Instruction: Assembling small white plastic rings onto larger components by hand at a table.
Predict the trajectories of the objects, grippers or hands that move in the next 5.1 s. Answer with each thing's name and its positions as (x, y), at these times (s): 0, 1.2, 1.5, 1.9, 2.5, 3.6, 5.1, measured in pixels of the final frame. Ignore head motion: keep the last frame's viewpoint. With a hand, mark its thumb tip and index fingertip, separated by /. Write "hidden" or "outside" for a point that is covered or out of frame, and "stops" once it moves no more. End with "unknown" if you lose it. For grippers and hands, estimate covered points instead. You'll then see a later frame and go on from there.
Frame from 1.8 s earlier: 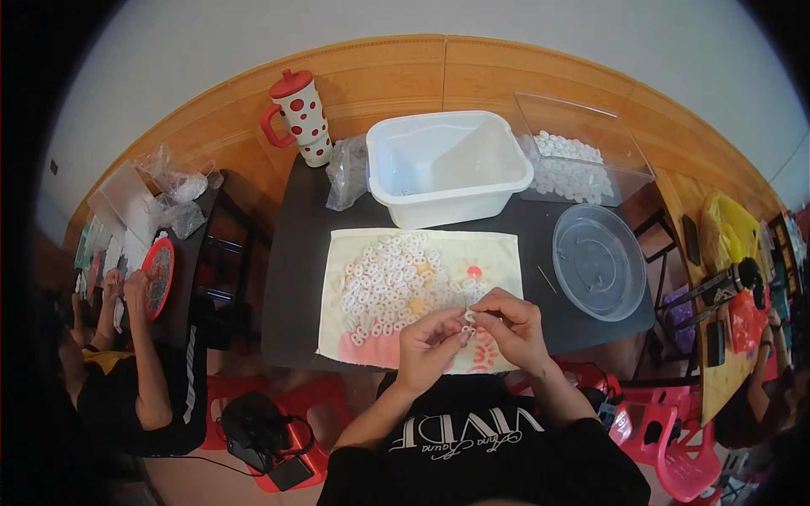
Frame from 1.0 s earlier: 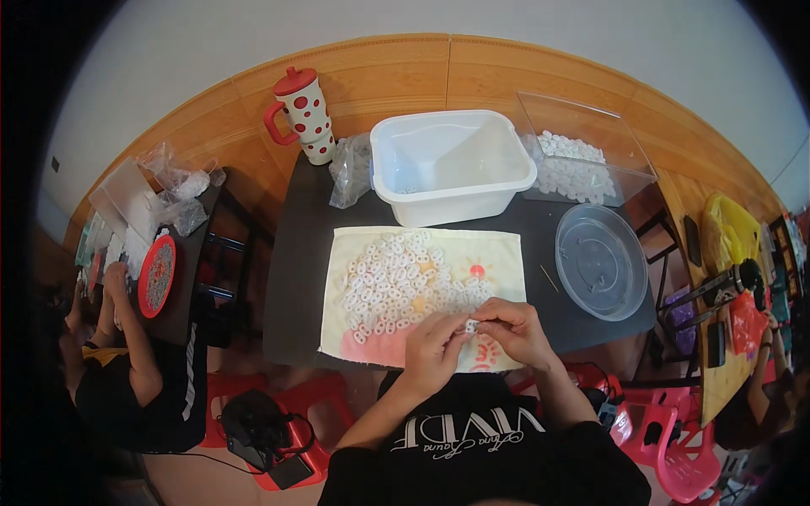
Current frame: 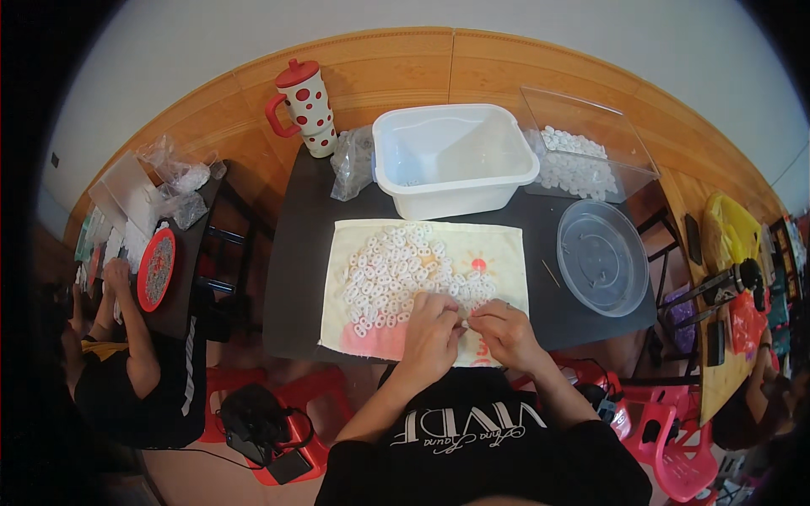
small white plastic base: (464, 325) (480, 310) (484, 305) (600, 124) hidden hidden hidden
small white plastic ring: (464, 323) (480, 307) (485, 301) (600, 122) hidden hidden hidden
left hand: (459, 329)/(461, 320) (456, 338)/(461, 329) (458, 326)/(459, 301) (446, 325)/(443, 320) (431, 331)/(429, 327) (438, 316)/(439, 307) (451, 325)/(455, 315)
right hand: (483, 329)/(473, 324) (475, 348)/(466, 337) (495, 307)/(493, 301) (610, 131)/(607, 127) (474, 297)/(463, 281) (479, 316)/(479, 308) (547, 289)/(545, 278)

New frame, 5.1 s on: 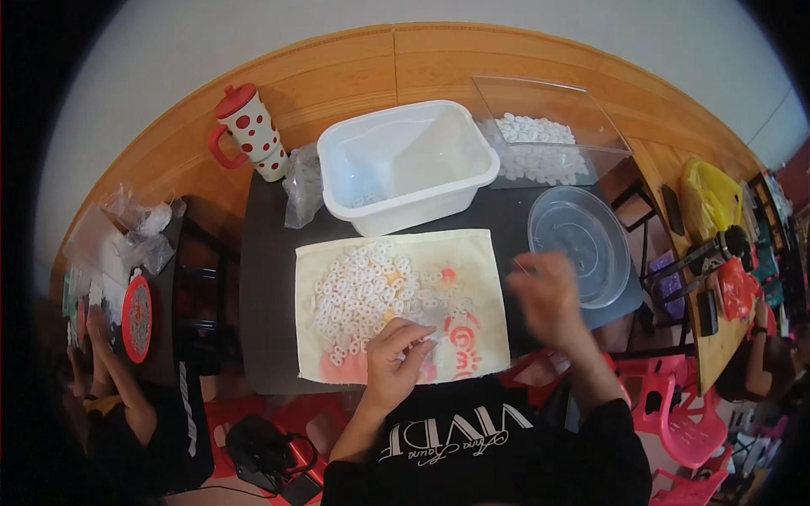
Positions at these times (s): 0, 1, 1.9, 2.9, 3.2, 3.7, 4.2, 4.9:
small white plastic base: (433, 336) hidden (441, 329) (445, 330) (445, 329) (450, 333) stops
right hand: (525, 291)/(521, 280) (546, 253)/(543, 249) (455, 326)/(452, 325) (456, 333)/(454, 321) (453, 333)/(452, 327) (468, 352)/(464, 346) (463, 343)/(463, 339) (464, 340)/(466, 336)

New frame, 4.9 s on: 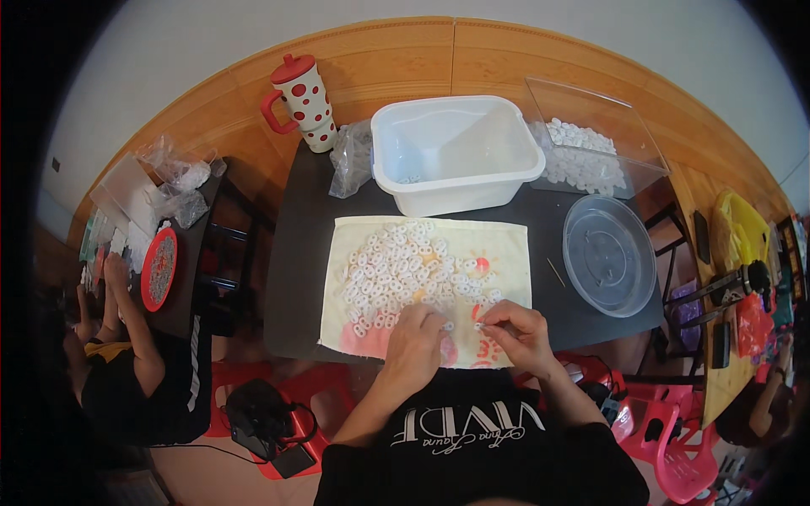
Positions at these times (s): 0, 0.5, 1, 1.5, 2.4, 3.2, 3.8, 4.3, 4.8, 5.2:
small white plastic base: (477, 325) (462, 335) (464, 332) (465, 329) (463, 334) hidden hidden (471, 329) hidden hidden
small white plastic ring: (448, 326) (460, 316) (465, 319) (465, 323) (463, 331) hidden hidden (471, 326) hidden hidden
left hand: (439, 332)/(443, 317) (450, 320)/(452, 307) (455, 324)/(456, 312) (457, 328)/(459, 316) (455, 335)/(460, 327) (451, 354)/(461, 341) (453, 354)/(458, 343) (469, 339)/(469, 308) (469, 340)/(469, 314) (455, 333)/(455, 319)
right hand: (487, 329)/(488, 326) (472, 336)/(476, 325) (472, 333)/(478, 320) (472, 329)/(480, 323) (474, 333)/(472, 326) (476, 357)/(474, 349) (475, 362)/(472, 353) (480, 329)/(477, 322) (540, 268)/(540, 262) (537, 234)/(536, 232)

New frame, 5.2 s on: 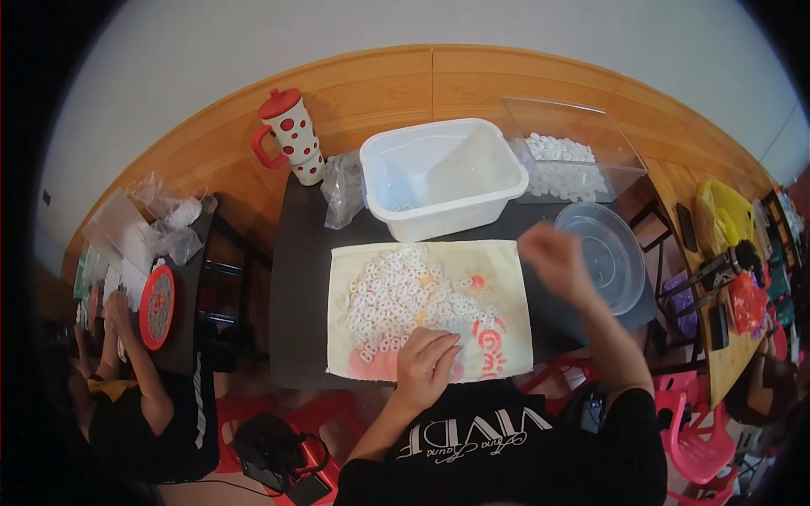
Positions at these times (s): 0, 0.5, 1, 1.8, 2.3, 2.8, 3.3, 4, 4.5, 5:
small white plastic base: hidden hidden hidden (461, 339) hidden hidden hidden (478, 329) (484, 329) (484, 332)
left hand: (458, 349)/(457, 336) (461, 351)/(461, 342) (456, 346)/(454, 338) (453, 338)/(457, 327) (455, 343)/(460, 336) (459, 345)/(463, 337) (462, 345)/(466, 336) (477, 332)/(480, 319) (480, 332)/(482, 328) (477, 334)/(482, 332)
right hand: (526, 246)/(526, 245) (482, 298)/(479, 292) (471, 286)/(468, 280) (499, 307)/(501, 304) (561, 251)/(554, 248) (569, 247)/(569, 245) (565, 257)/(563, 249) (494, 328)/(491, 321) (498, 329)/(487, 323) (493, 349)/(485, 343)

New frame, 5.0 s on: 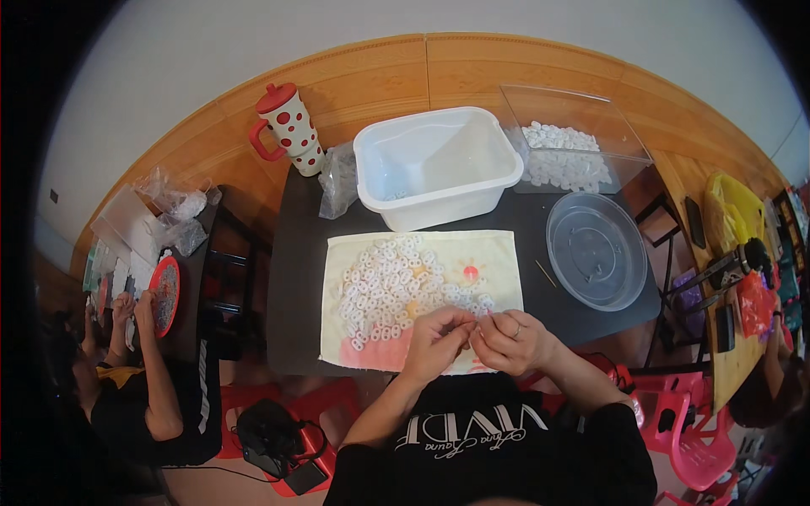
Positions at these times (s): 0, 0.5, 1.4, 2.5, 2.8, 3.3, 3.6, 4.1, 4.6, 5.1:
small white plastic base: (476, 324) (480, 328) (481, 330) (476, 326) (476, 326) (475, 329) (473, 331) (452, 328) stops
left hand: (469, 325)/(475, 324) (472, 327)/(478, 326) (474, 329)/(479, 328) (468, 328)/(477, 316) (466, 327)/(476, 315) (468, 331)/(475, 322) (465, 332)/(472, 323) (443, 334)/(447, 324) (441, 331)/(441, 318) (440, 332)/(440, 318)
right hand: (484, 342)/(475, 336) (490, 329)/(485, 320) (489, 322)/(491, 315) (488, 319)/(487, 315) (484, 322)/(484, 319) (484, 327)/(482, 323) (482, 329)/(476, 326) (504, 320)/(499, 314) (473, 341)/(471, 333) (486, 334)/(477, 323)

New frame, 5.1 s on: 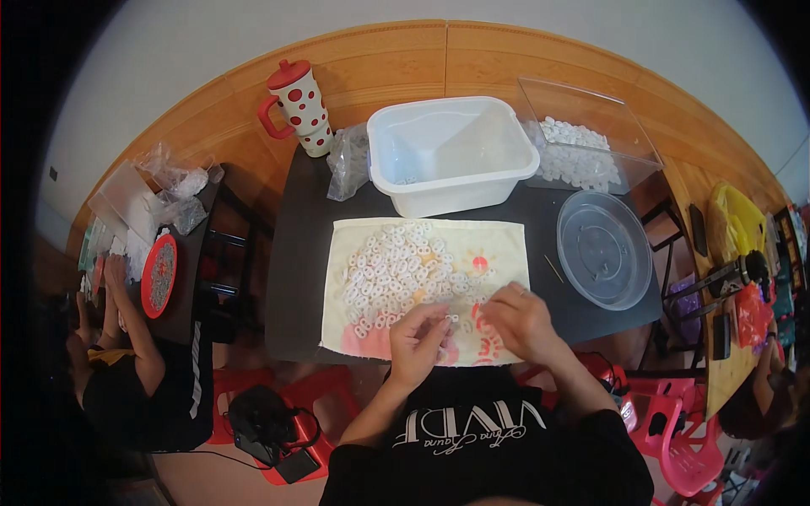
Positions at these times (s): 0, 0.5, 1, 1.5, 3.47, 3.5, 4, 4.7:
left hand: (445, 322)/(446, 308) (445, 324)/(446, 303) (458, 329)/(457, 295) (458, 330)/(460, 299) (456, 337)/(458, 330) (455, 337)/(458, 330) (454, 336)/(459, 316) (457, 336)/(460, 317)
right hand: (492, 326)/(484, 315) (482, 327)/(478, 320) (475, 314)/(470, 304) (476, 315)/(471, 307) (478, 341)/(467, 330) (478, 341)/(467, 331) (494, 326)/(486, 318) (517, 299)/(514, 292)

